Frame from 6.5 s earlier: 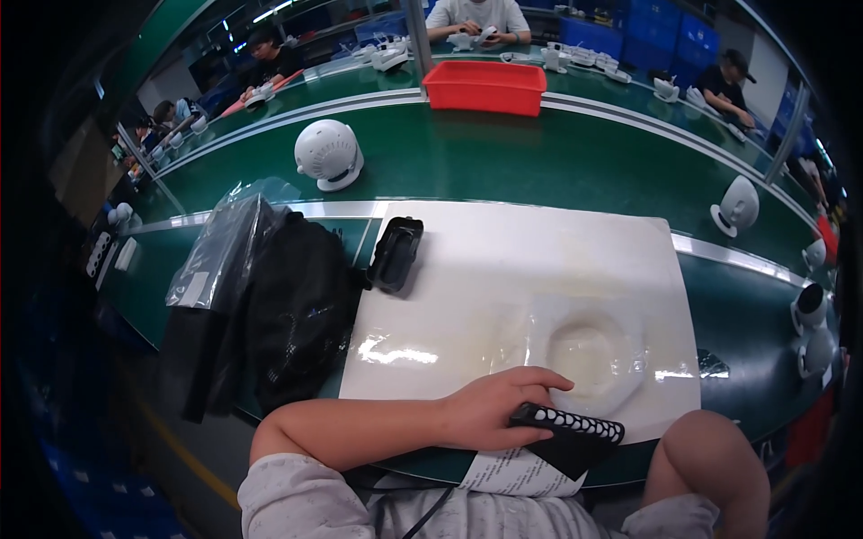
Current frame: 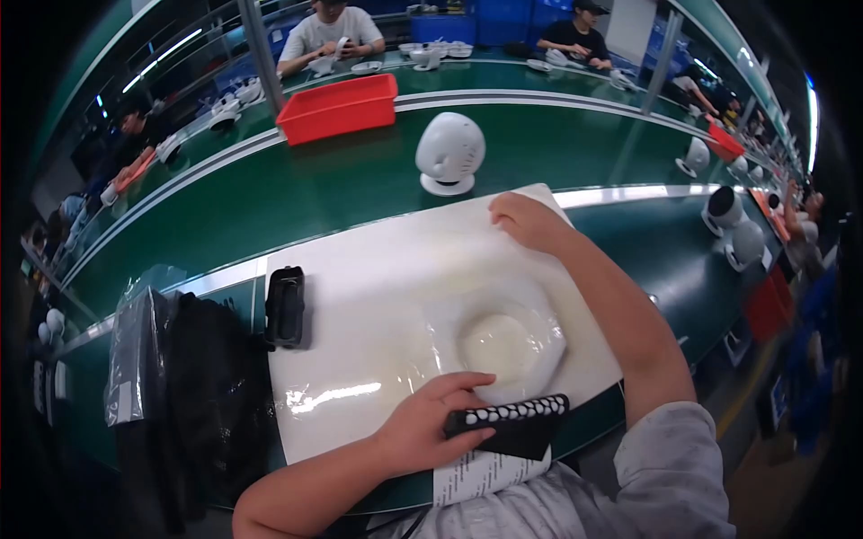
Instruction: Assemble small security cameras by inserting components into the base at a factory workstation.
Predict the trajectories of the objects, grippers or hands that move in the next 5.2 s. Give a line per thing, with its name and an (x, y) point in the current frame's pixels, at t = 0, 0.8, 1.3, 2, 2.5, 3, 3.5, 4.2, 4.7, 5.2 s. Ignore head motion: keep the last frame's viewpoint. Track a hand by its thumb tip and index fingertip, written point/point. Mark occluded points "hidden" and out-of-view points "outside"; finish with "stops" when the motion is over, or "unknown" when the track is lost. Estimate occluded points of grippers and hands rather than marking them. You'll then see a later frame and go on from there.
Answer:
white security camera: (450, 152) (522, 248) (507, 349) stops
black adhesive pad sheet: (510, 422) (512, 439) (521, 462) (501, 442) (494, 442) (495, 441) (505, 457) (506, 442) stops
round black rubber pad: hidden hidden hidden hidden hidden hidden hidden (521, 316) (545, 327) (545, 327)
round black rubber pad: hidden hidden hidden hidden hidden hidden hidden (541, 347) (503, 342) (507, 336)
round black rubber pad: hidden hidden hidden hidden hidden (569, 430) (664, 331) (589, 301) (529, 279) (541, 282)
left hand: (481, 433)/(481, 410) (479, 459)/(492, 433) (486, 479)/(496, 457) (478, 451)/(456, 449) (472, 455)/(461, 447) (474, 456)/(463, 449) (473, 463)/(469, 450) (477, 452)/(475, 440) stops
right hand: (498, 222)/(495, 223) (562, 216)/(560, 198) (597, 350)/(583, 315) (537, 441)/(563, 403) (554, 427)/(561, 410) (535, 440)/(554, 431) (566, 380)/(580, 356) (545, 369)/(534, 340) (515, 341)/(530, 274) (527, 336)/(539, 283)

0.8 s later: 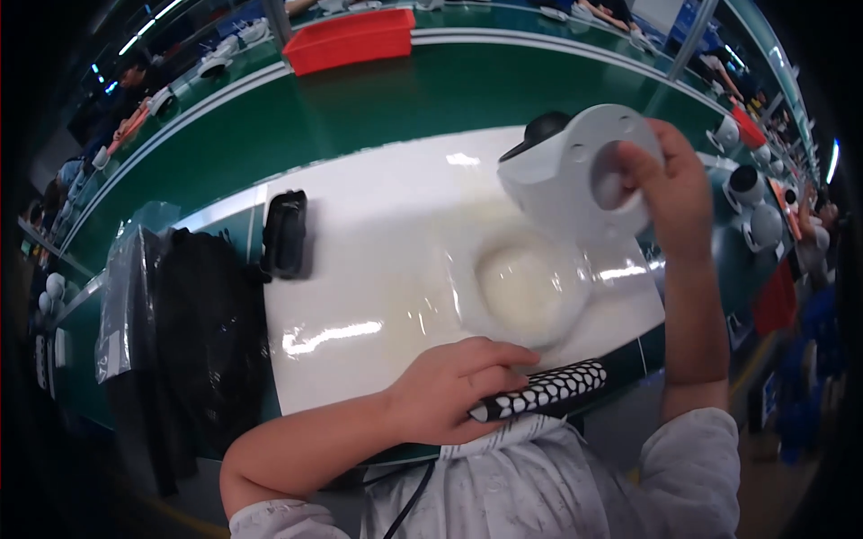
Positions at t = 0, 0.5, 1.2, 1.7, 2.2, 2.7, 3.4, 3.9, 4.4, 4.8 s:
white security camera: (577, 172) (548, 287) (542, 282) (542, 282) (542, 282) (542, 282) (542, 287) stops
black adhesive pad sheet: (542, 392) (549, 420) (530, 395) (521, 394) (525, 394) (534, 413) (536, 396) stops
round black rubber pad: hidden hidden hidden hidden hidden hidden (575, 247) (606, 262) stops
round black rubber pad: hidden hidden hidden hidden hidden hidden (597, 285) (554, 275) (559, 269) (549, 265)
round black rubber pad: hidden hidden hidden hidden (606, 387) (722, 290) (654, 240) (591, 203) (605, 209) (560, 236)
left hand: (503, 412)/(522, 383) (509, 436)/(525, 413) (504, 404)/(479, 400) (496, 407)/(486, 398) (498, 409)/(487, 400) (498, 417)/(495, 402) (504, 405)/(504, 390) (496, 411)/(501, 389) stops
right hand: (619, 147)/(615, 130) (643, 301)/(627, 261) (567, 397)/(600, 356) (586, 383)/(595, 364) (566, 396)/(594, 387) (611, 329)/(637, 303) (596, 313)/(595, 274) (567, 276)/(597, 196) (579, 271)/(607, 208) (574, 314)/(565, 267)

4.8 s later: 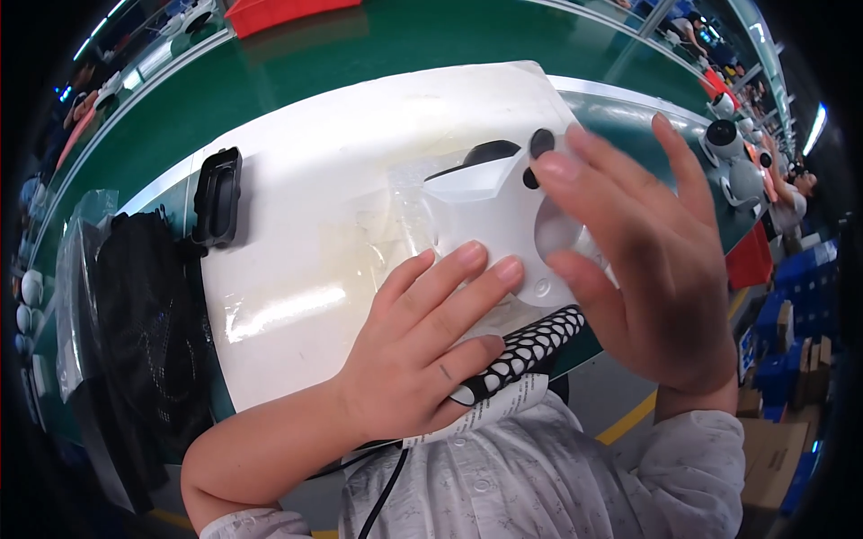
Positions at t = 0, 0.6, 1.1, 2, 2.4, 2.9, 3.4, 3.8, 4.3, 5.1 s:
white security camera: (510, 222) (521, 221) (526, 221) (535, 214) (532, 215) (532, 210) (525, 214) (521, 215) (522, 213) (452, 20)
black adhesive pad sheet: (523, 354) (524, 353) (525, 354) (522, 353) (516, 356) (518, 355) (516, 348) (513, 350) (518, 345) (499, 346)
round black rubber pad: (531, 178) (531, 178) (562, 213) (507, 177) (507, 177) (507, 177) (507, 177) (507, 177) (507, 177) hidden
round black rubber pad: (542, 143) (590, 139) (631, 138) (567, 284) (548, 292) (528, 288) (528, 288) (528, 288) (528, 288) hidden
round black rubber pad: hidden hidden hidden hidden hidden hidden (617, 273) (591, 265) (591, 258) hidden
left hand: (472, 375)/(479, 349) (473, 371)/(484, 345) (479, 371)/(481, 351) (476, 373)/(481, 348) (473, 372)/(474, 356) (469, 369)/(472, 357) (468, 365)/(470, 347) (457, 366)/(475, 343) (472, 363)/(472, 344) (462, 363)/(464, 331)
right hand: (567, 244)/(555, 175) (561, 202)/(628, 112) (560, 223)/(606, 137) (570, 296)/(585, 278) (556, 315)/(571, 281) (534, 383)/(551, 349) (605, 282)/(618, 280) (602, 274)/(606, 267) (593, 256)/(589, 213) (448, 66)/(443, 69)

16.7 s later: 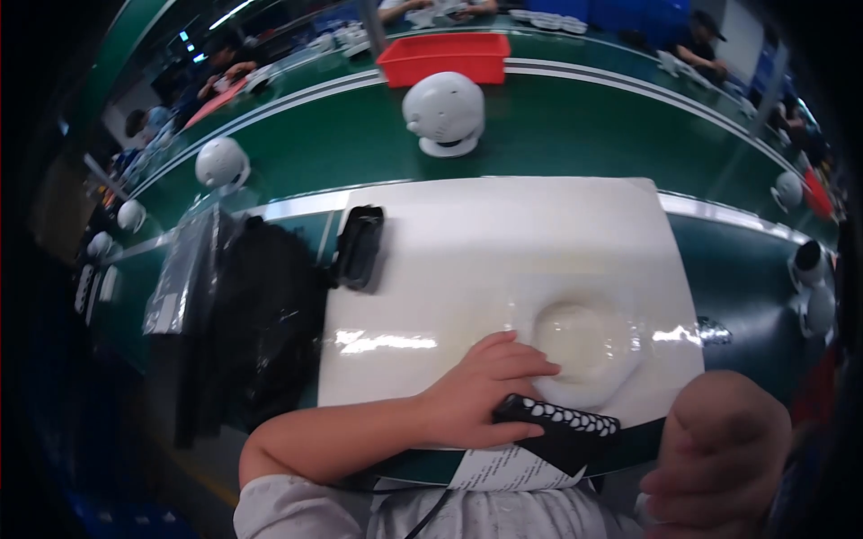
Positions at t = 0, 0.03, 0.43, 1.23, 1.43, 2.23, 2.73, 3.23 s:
white security camera: (444, 112) (444, 112) (444, 112) (444, 112) (444, 112) (606, 164) (606, 344) (603, 344)
black adhesive pad sheet: (561, 431) (559, 429) (551, 432) (529, 422) (571, 431) (573, 432) (570, 482) (565, 433)
left hand: (531, 431)/(535, 406) (532, 433)/(537, 408) (519, 438)/(526, 410) (525, 434)/(532, 404) (542, 434)/(540, 408) (549, 435)/(548, 412) (534, 489)/(541, 472) (533, 451)/(534, 430)
right hand: (674, 522)/(677, 519) (674, 529)/(680, 525) outside (633, 497)/(598, 483) (530, 232)/(515, 210) (622, 137)/(636, 137) (700, 330)/(664, 303) (584, 471)/(641, 407)

